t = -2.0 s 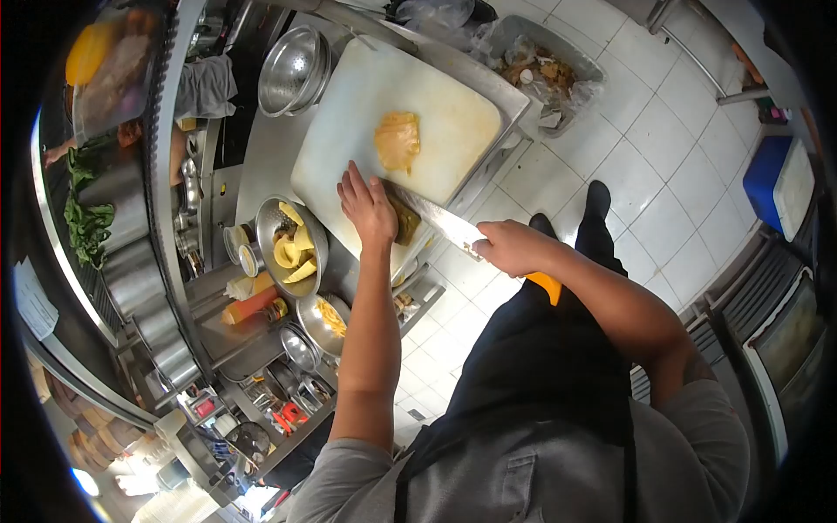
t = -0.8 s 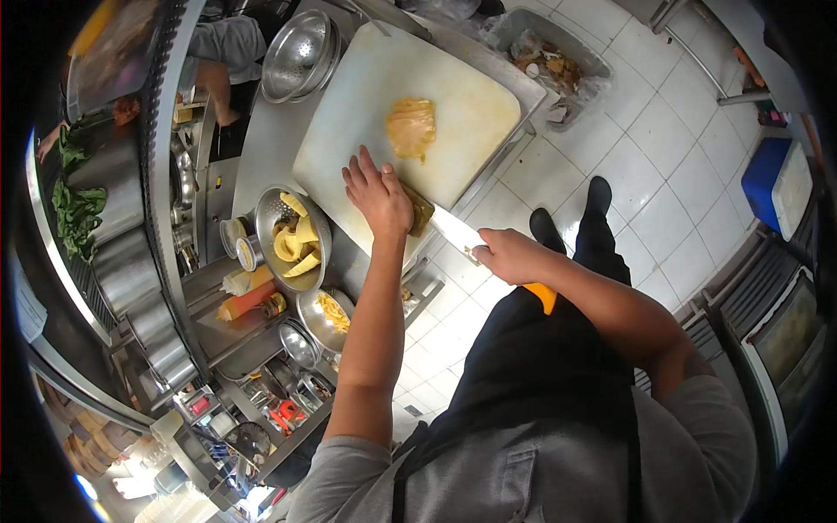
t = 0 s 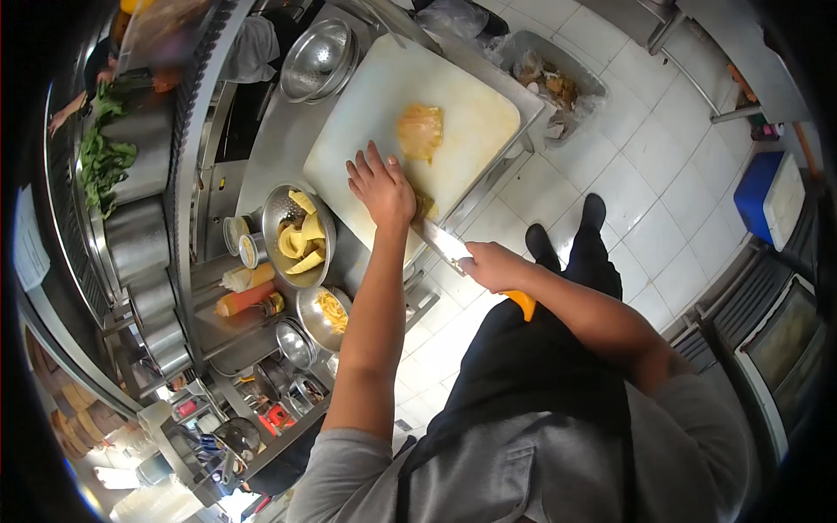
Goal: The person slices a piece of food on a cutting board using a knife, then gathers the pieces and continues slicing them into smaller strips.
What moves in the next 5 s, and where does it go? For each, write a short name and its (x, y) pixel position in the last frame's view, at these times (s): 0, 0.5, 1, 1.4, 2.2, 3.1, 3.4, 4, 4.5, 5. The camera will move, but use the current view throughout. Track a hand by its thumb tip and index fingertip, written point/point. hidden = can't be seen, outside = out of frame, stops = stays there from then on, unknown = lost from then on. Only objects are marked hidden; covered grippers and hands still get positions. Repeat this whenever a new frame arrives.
large knife with orange handle: (455, 252) (508, 271) (618, 258) (628, 269) (631, 268) (541, 240) (503, 228) (469, 223) (469, 230) (467, 238)
greenish-brown block of food: (415, 204) (384, 207) (353, 210) (353, 210) (353, 210) (381, 208) (408, 209) stops
thin yellow food slice: hidden (414, 207) (417, 188) (426, 138) (419, 136) hidden hidden hidden hidden hidden
left hand: (392, 157)/(370, 144) (377, 184)/(373, 154) (410, 187)/(410, 181) (415, 139)/(413, 133) (429, 170)/(430, 151) (399, 223)/(373, 187) (410, 213)/(381, 186) (377, 177)/(356, 168) stops
right hand: (464, 260)/(470, 263) (524, 285)/(535, 278) (622, 285)/(628, 291) (631, 295)/(636, 300) (632, 295)/(637, 298) (553, 260)/(560, 257) (513, 240)/(523, 240) (480, 235)/(490, 237) (478, 241)/(490, 247) (473, 246)/(489, 250)

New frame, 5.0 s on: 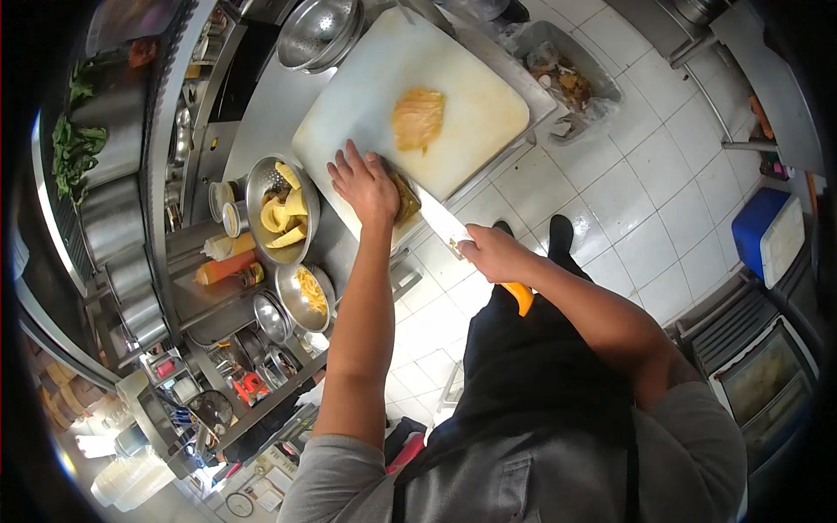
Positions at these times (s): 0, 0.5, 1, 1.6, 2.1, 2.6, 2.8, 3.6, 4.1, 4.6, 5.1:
large knife with orange handle: (455, 235) (442, 236) (437, 239) (458, 262) (586, 244) (595, 261) (603, 269) (605, 266) (589, 259) (513, 247) (478, 239)
greenish-brown block of food: (400, 203) (400, 203) (397, 198) (338, 183) (338, 183) (338, 183) (338, 183) (338, 183) (336, 175) (399, 197) (403, 201)
thin yellow food slice: hidden hidden hidden (395, 200) (398, 206) (397, 195) (417, 157) (412, 135) hidden hidden hidden
left hand: (371, 155)/(348, 143) (369, 155)/(346, 143) (366, 155)/(346, 142) (342, 128)/(325, 110) (387, 196)/(395, 166) (391, 179)/(389, 172) (403, 141)/(403, 135) (420, 154)/(411, 130) (352, 184)/(332, 149) (412, 224)/(389, 177) (378, 162)/(357, 150)
right hand: (461, 245)/(476, 250) (447, 245)/(462, 252) (443, 251)/(453, 254) (471, 278)/(482, 271) (588, 274)/(594, 279) (595, 292)/(599, 297) (601, 300)/(602, 304) (604, 297)/(603, 299) (592, 287)/(600, 289) (520, 263)/(530, 263) (489, 254)/(497, 253)

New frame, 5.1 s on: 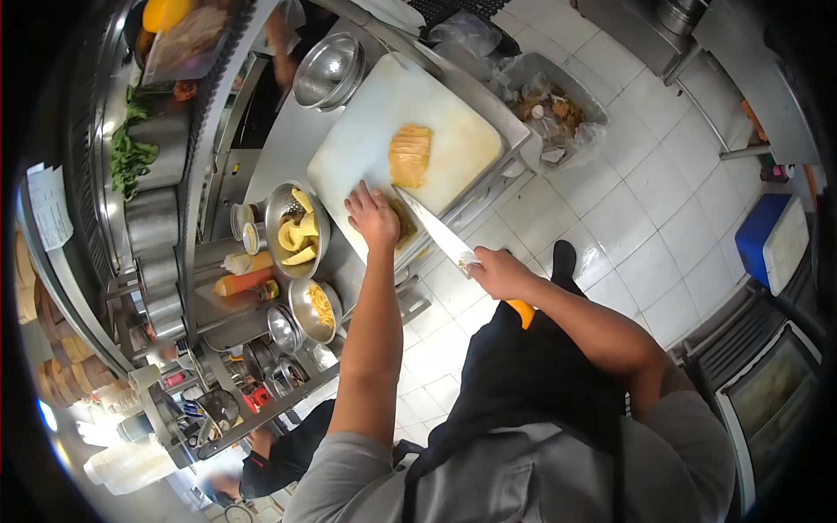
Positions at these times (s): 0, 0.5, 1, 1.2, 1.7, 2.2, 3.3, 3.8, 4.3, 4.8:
large knife with orange handle: (462, 255) (456, 256) (451, 258) (451, 257) (433, 248) (437, 265) (567, 279) (553, 283) (552, 280) (468, 264)
greenish-brown block of food: (399, 222) (399, 222) (399, 222) (399, 222) (399, 222) (397, 221) (351, 204) (351, 204) (370, 213) (390, 224)
thin yellow food slice: hidden hidden hidden hidden hidden hidden (404, 224) (408, 171) (407, 174) hidden
left hand: (378, 189)/(361, 179) (377, 192)/(361, 181) (378, 191)/(362, 179) (379, 191)/(361, 179) (378, 190)/(359, 179) (376, 190)/(358, 178) (399, 220)/(388, 208) (402, 167)/(401, 167) (371, 188)/(354, 164) (397, 237)/(380, 199)
right hand: (470, 268)/(479, 267) (462, 268)/(472, 270) (457, 271)/(467, 274) (457, 271)/(468, 274) (438, 259)/(449, 266) (442, 278)/(455, 283) (568, 298)/(578, 304) (557, 310)/(568, 318) (557, 309)/(568, 314) (475, 282)/(489, 282)

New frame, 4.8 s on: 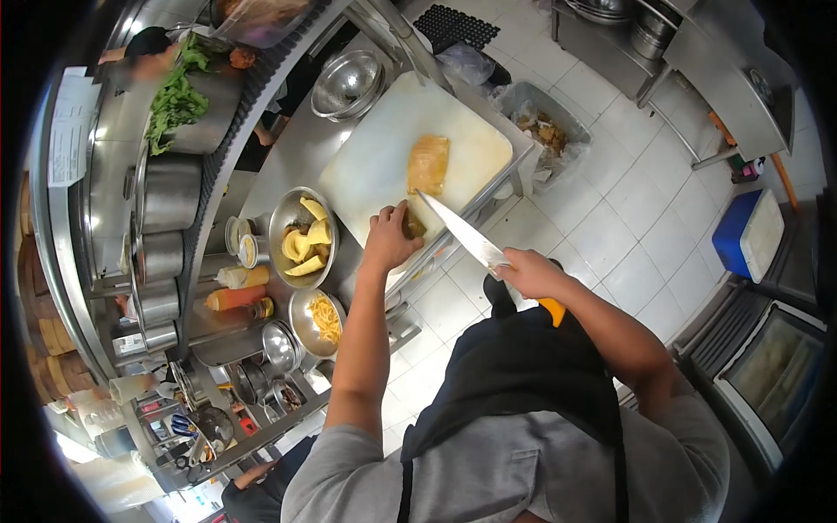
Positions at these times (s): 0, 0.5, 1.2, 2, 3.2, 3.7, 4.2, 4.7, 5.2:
large knife with orange handle: (489, 255) (473, 255) (463, 253) (443, 253) (572, 260) (566, 268) (564, 270) (536, 262) (476, 259)
greenish-brown block of food: (409, 225) (410, 228) (410, 228) (410, 228) (410, 228) (410, 228) (410, 228) (369, 208) (412, 234)
thin yellow food slice: hidden hidden hidden hidden (411, 230) (427, 182) (426, 182) hidden hidden
left hand: (417, 236)/(400, 201) (392, 192)/(375, 181) (395, 191)/(377, 180) (393, 191)/(374, 179) (405, 228)/(399, 218) (420, 178)/(417, 181) (412, 174)/(399, 168) (378, 216)/(366, 188) (393, 223)/(375, 204)
right hand: (498, 270)/(509, 272) (478, 265)/(489, 272) (469, 262)/(480, 267) (448, 263)/(458, 269) (575, 279)/(581, 286) (569, 288)/(578, 294) (570, 291)/(576, 295) (543, 285)/(554, 286) (481, 270)/(491, 272)

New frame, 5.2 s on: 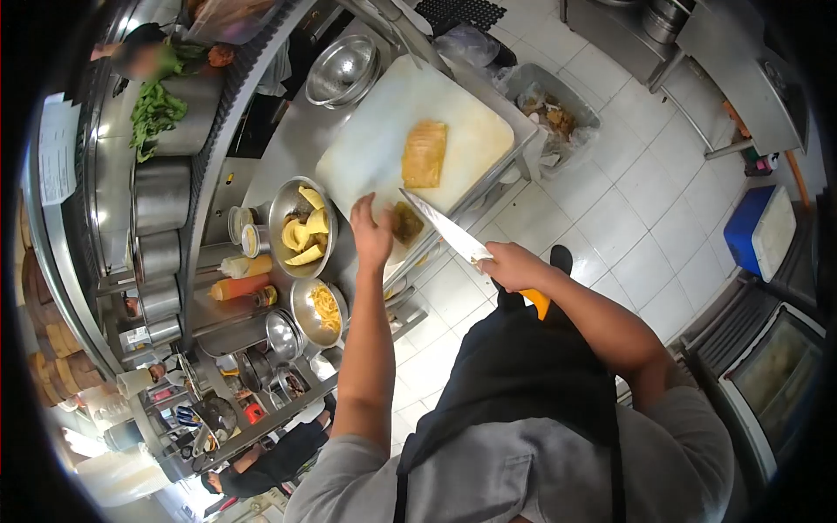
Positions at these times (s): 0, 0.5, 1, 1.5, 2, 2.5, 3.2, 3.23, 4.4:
large knife with orange handle: (475, 251) (467, 244) (467, 242) (461, 243) (466, 237) (466, 237) (458, 242) (456, 243) (443, 251)
left hand: (390, 212)/(371, 193) (388, 188)/(373, 175) stops
right hand: (479, 263)/(491, 265) (473, 253)/(484, 258) (472, 252)/(484, 258) (465, 251)/(479, 257) (470, 244)/(483, 249) (469, 242)/(482, 247) (465, 249)/(478, 255) (464, 250)/(477, 256) (447, 257)/(458, 265)

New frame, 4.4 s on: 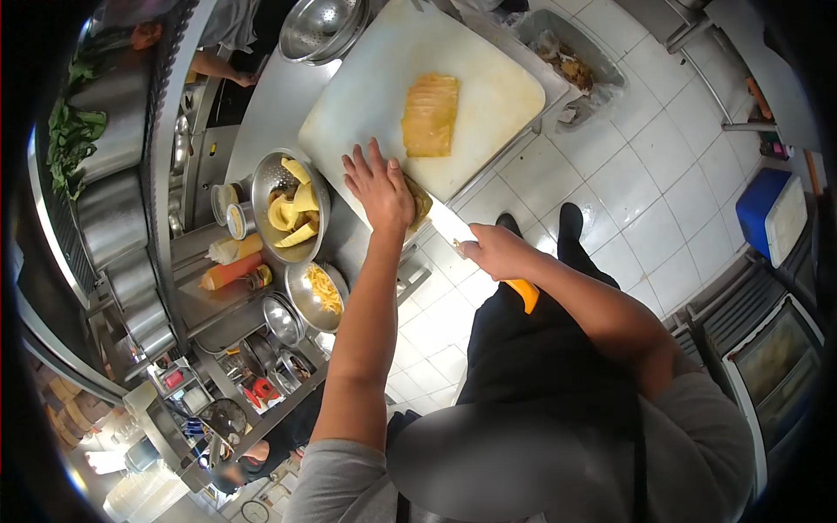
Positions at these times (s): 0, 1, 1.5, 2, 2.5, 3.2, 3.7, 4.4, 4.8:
large knife with orange handle: (458, 234) (456, 268) (621, 242) (612, 250) (602, 258) (480, 229) (474, 230) (469, 234) (467, 234)
greenish-brown block of food: (413, 204) (369, 172) (408, 205) stops
thin yellow food slice: hidden (407, 203) (415, 205) (434, 136) (426, 147) hidden hidden hidden hidden
left hand: (392, 161)/(371, 140) (362, 128)/(343, 107) (407, 200)/(405, 180) (420, 130)/(412, 130) (400, 161)/(391, 129) (380, 177)/(358, 161) (387, 162)/(365, 144) unknown
right hand: (462, 243)/(475, 249) (467, 281)/(477, 273) (620, 271)/(622, 281) unknown

